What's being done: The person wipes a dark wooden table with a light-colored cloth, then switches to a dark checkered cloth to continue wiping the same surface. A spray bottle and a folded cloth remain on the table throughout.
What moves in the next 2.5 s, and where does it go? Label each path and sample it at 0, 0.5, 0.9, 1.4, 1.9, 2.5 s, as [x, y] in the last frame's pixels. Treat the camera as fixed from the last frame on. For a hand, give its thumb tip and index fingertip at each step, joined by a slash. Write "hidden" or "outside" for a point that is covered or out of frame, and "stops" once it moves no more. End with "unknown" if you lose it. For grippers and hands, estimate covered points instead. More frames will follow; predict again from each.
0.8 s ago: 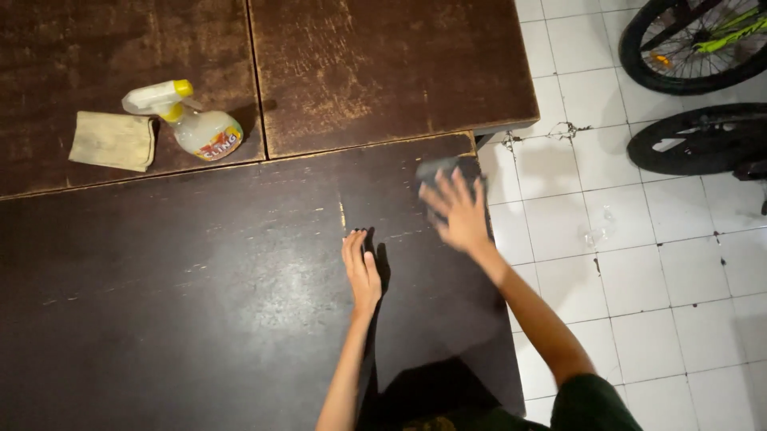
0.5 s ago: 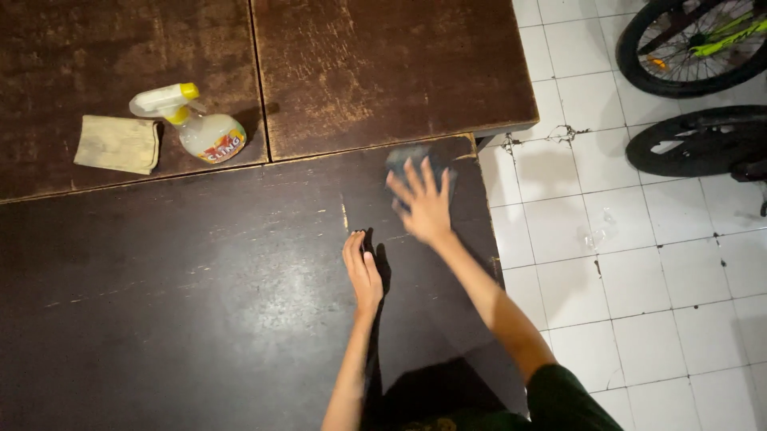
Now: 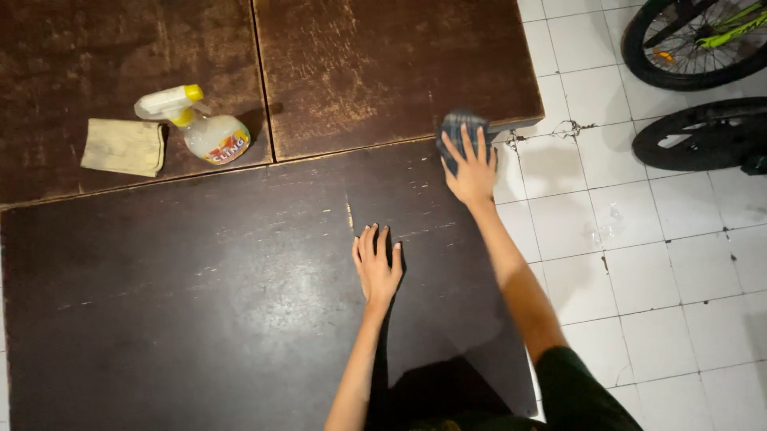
dark checkered cloth: [463, 138] [451, 186] [419, 185] [466, 141] [469, 188] [428, 242]
left hand: [397, 244]/[387, 229] [393, 243]/[388, 236] [384, 244]/[373, 225] [388, 245]/[376, 226] [386, 243]/[380, 230] [381, 242]/[378, 227]
right hand: [440, 164]/[439, 138] [443, 227]/[424, 196] [412, 227]/[391, 191] [433, 158]/[436, 132] [450, 229]/[438, 194] [432, 292]/[404, 253]

